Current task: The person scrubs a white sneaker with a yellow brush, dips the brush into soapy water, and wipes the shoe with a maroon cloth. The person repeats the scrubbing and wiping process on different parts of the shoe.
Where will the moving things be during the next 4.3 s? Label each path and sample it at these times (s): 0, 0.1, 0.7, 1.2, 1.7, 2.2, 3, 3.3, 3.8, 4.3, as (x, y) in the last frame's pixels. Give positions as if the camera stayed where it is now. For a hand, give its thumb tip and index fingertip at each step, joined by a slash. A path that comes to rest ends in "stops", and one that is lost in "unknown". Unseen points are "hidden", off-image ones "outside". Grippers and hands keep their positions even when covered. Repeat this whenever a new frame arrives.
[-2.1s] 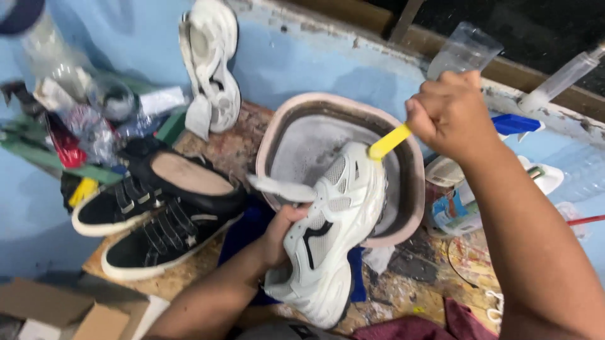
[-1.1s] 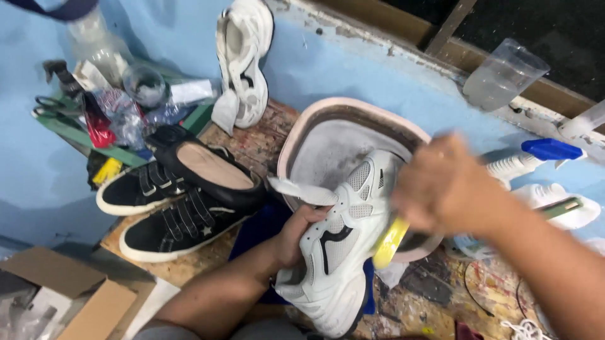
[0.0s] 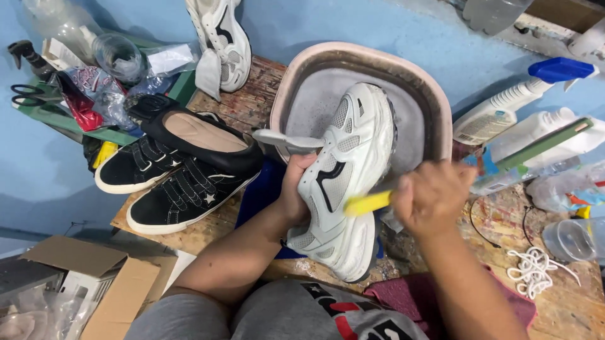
white sneaker with black side stripe: (345, 179) (347, 178) (348, 180) (357, 184) (368, 184) (379, 188) (383, 192) (371, 190) (360, 191) (370, 184)
yellow brush: (376, 201) (399, 178) (412, 183) (386, 181) (397, 177) (403, 171) (391, 181) (371, 207) (401, 165) (428, 149)
left hand: (314, 153)/(338, 159) (313, 153)/(338, 158) (318, 156)/(343, 164) (323, 151)/(353, 165) (330, 174)/(361, 173) (341, 175)/(375, 171) (341, 167)/(377, 163) (318, 169)/(369, 157) (307, 181)/(350, 154) (321, 160)/(371, 144)
right hand: (421, 170)/(437, 164) (427, 168)/(435, 169) (445, 165)/(442, 186) (414, 175)/(416, 194) (415, 175)/(421, 190) (422, 169)/(427, 178) (419, 170)/(423, 182) (411, 183)/(418, 193) (418, 164)/(426, 157) (464, 121)/(467, 148)

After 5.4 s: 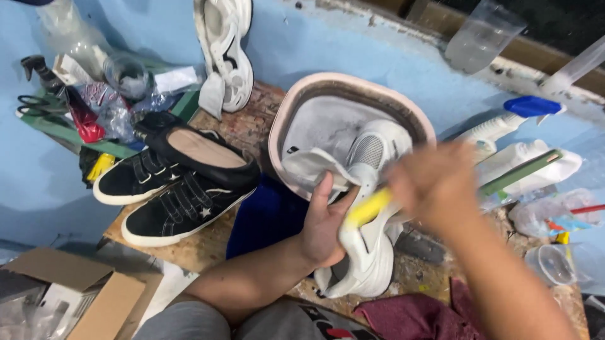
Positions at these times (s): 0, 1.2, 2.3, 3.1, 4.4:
yellow brush: (374, 203) (369, 197) (393, 187) (387, 185) (454, 119)
left hand: (324, 176)/(378, 175) (324, 176)/(375, 168) (306, 180)/(364, 166) (309, 191)/(367, 178) (311, 203)/(354, 194)
right hand: (388, 173)/(403, 195) (387, 158)/(407, 184) (418, 165)/(417, 188) (418, 158)/(423, 187) (478, 106)/(491, 137)

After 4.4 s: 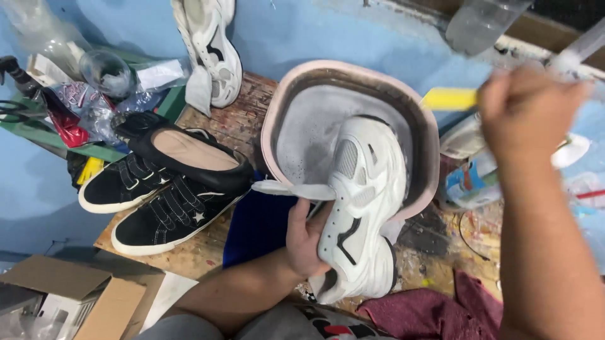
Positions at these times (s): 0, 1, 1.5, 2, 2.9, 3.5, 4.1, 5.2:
white sneaker with black side stripe: (362, 210) (367, 196) (365, 203) (363, 205) (369, 208) (364, 202) (359, 198) (369, 207)
yellow brush: (458, 98) (404, 144) (381, 175) (372, 189) (387, 172) (398, 158) (392, 159) (429, 283)
left hand: (307, 197)/(352, 185) (333, 179)/(365, 172) (332, 200)/(348, 169) (328, 185)/(358, 177) (329, 199)/(364, 188) (318, 188)/(360, 182) (308, 186)/(358, 179) (316, 233)/(347, 222)
right hand: (486, 82)/(500, 116) (397, 102)/(434, 116) (371, 130)/(411, 139) (379, 112)/(409, 136) (384, 128)/(415, 141) (400, 115)/(415, 125) (402, 118)/(431, 142) (463, 241)/(445, 236)

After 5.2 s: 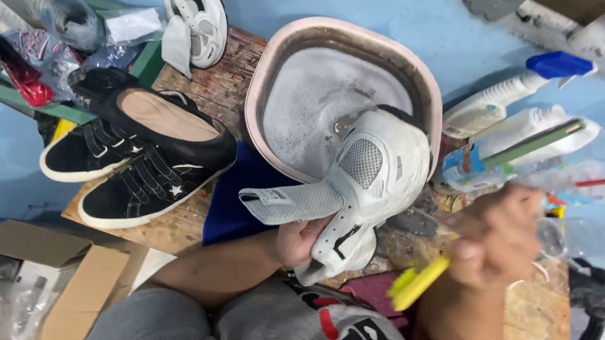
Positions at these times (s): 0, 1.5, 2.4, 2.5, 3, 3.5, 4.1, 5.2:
white sneaker with black side stripe: (364, 191) (362, 181) (358, 189) (358, 189) (359, 190) (352, 187) (355, 185) (346, 131)
yellow brush: (425, 279) (419, 262) (457, 141) (469, 143) (456, 192) (369, 224) (400, 181) (389, 170)
left hand: (305, 216)/(339, 205) (316, 240)/(344, 244) (293, 207)/(333, 190) (290, 204)/(338, 186) (295, 205)/(327, 185) (283, 191)/(342, 173) (278, 160)/(346, 136) (276, 71)/(363, 56)
right hand: (468, 237)/(447, 228) (440, 226)/(430, 186) (466, 169)/(469, 155) (475, 173)/(482, 154) (457, 203)/(471, 189) (370, 229)/(404, 213) (384, 201)/(412, 199) (412, 180)/(404, 172)

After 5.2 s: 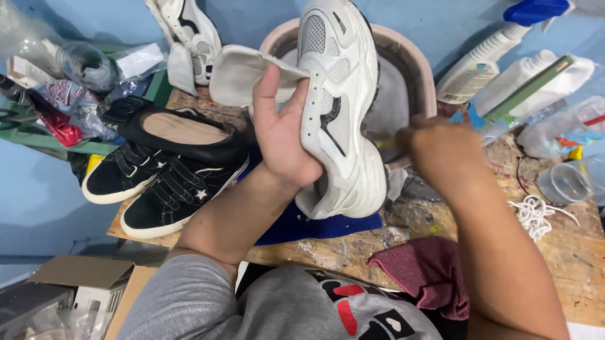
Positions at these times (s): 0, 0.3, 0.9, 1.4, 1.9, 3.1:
white sneaker with black side stripe: (338, 109) (336, 111) (343, 109) (361, 109) (354, 109) (355, 107)
yellow brush: (389, 144) (413, 124) (380, 159) (385, 160) (370, 191) (384, 147)
left hand: (271, 69)/(341, 44) (272, 69)/(333, 48) (286, 76)/(329, 59) (333, 126)/(351, 72) (326, 110)/(346, 66) (327, 118)/(349, 90)
right hand: (412, 149)/(403, 143) (435, 118)/(448, 137) (396, 121)/(404, 149) (404, 131)/(403, 142) (398, 144)/(407, 164) (416, 111)/(430, 144)

